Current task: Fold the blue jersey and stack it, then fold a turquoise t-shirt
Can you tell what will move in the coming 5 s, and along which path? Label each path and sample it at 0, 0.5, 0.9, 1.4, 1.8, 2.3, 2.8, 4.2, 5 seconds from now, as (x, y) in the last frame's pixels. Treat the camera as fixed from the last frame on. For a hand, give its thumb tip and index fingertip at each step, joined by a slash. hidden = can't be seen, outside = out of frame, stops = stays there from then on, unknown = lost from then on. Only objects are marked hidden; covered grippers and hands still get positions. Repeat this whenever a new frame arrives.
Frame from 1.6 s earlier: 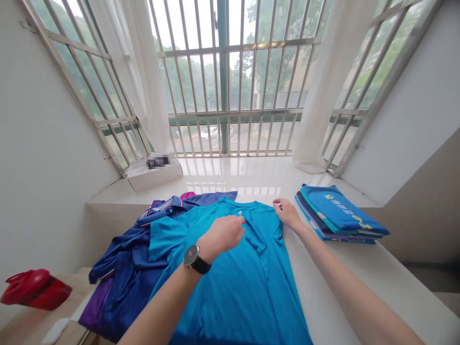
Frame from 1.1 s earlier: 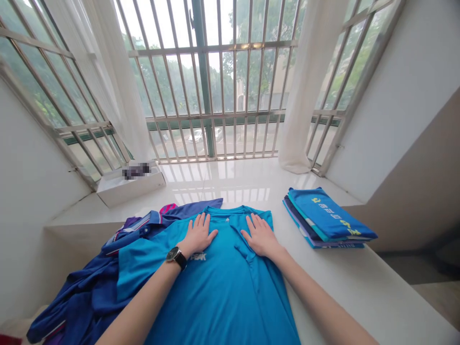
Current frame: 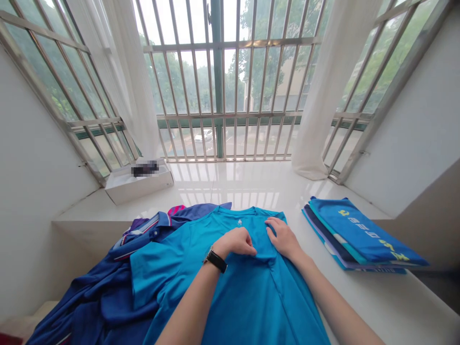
left hand: (253, 254)/(249, 256) (261, 259)/(249, 255) (258, 252)/(256, 250) (254, 257)/(257, 253) (266, 249)/(265, 239) (261, 257)/(263, 245) (258, 258)/(261, 251) (252, 233)/(247, 225) (252, 227)/(251, 219)

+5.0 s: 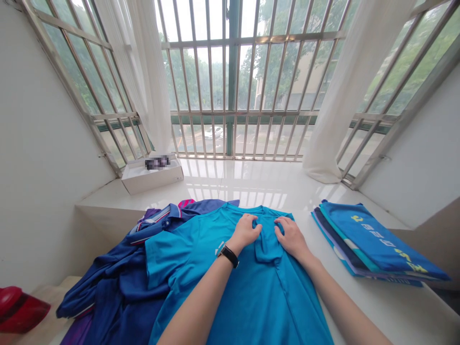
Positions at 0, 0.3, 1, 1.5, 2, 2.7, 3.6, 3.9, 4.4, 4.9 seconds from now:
right hand: (277, 226)/(273, 223) (277, 225)/(274, 222) (287, 217)/(286, 214) (288, 212)/(288, 213) stops

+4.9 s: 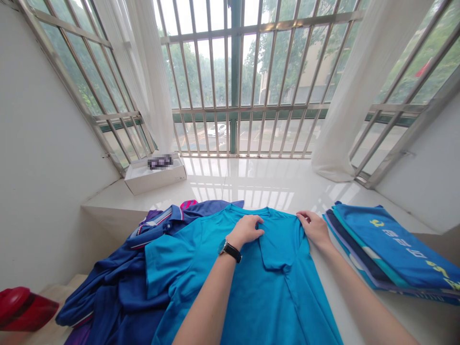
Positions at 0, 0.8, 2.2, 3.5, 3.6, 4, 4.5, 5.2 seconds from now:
turquoise t-shirt: (245, 282) (245, 281) (245, 281) (245, 281) (245, 281) (245, 281) (245, 281) (247, 295)
right hand: (298, 215)/(296, 216) (298, 215)/(296, 215) (298, 216)/(297, 216) (298, 215)/(297, 216) (299, 215)/(297, 216) (299, 215)/(297, 216) (298, 215)/(297, 216) (313, 232)/(313, 228)

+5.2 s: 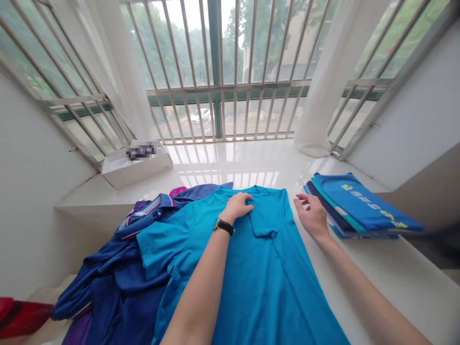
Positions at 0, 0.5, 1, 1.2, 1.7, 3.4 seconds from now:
turquoise t-shirt: (241, 264) (237, 285) (232, 289) (233, 290) (236, 285) (238, 276)
left hand: (251, 208)/(252, 201) (253, 208)/(254, 200) (264, 215)/(263, 199) (275, 243)/(278, 227) (279, 235)/(288, 234) (286, 200)/(285, 196)
right hand: (295, 203)/(296, 200) (301, 310)/(309, 282) (311, 339)/(311, 329) (313, 329)/(312, 332) (347, 336)/(346, 340) unknown

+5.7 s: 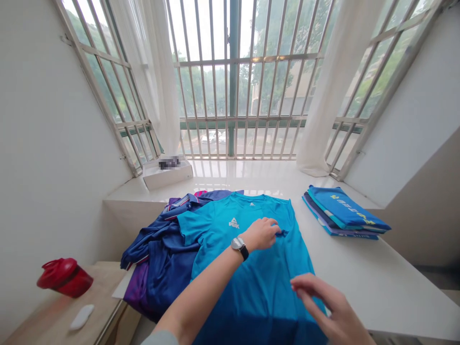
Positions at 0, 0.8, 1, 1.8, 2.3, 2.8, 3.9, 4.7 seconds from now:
turquoise t-shirt: (252, 264) (257, 250) (261, 251) (255, 257) (255, 251) (261, 246) stops
left hand: (276, 238)/(280, 235) (272, 236)/(271, 227) (272, 237)/(272, 226) (197, 221)/(193, 217) (212, 208)/(210, 207) (231, 213)/(227, 204) (218, 238)/(217, 234) (218, 241)/(216, 229)

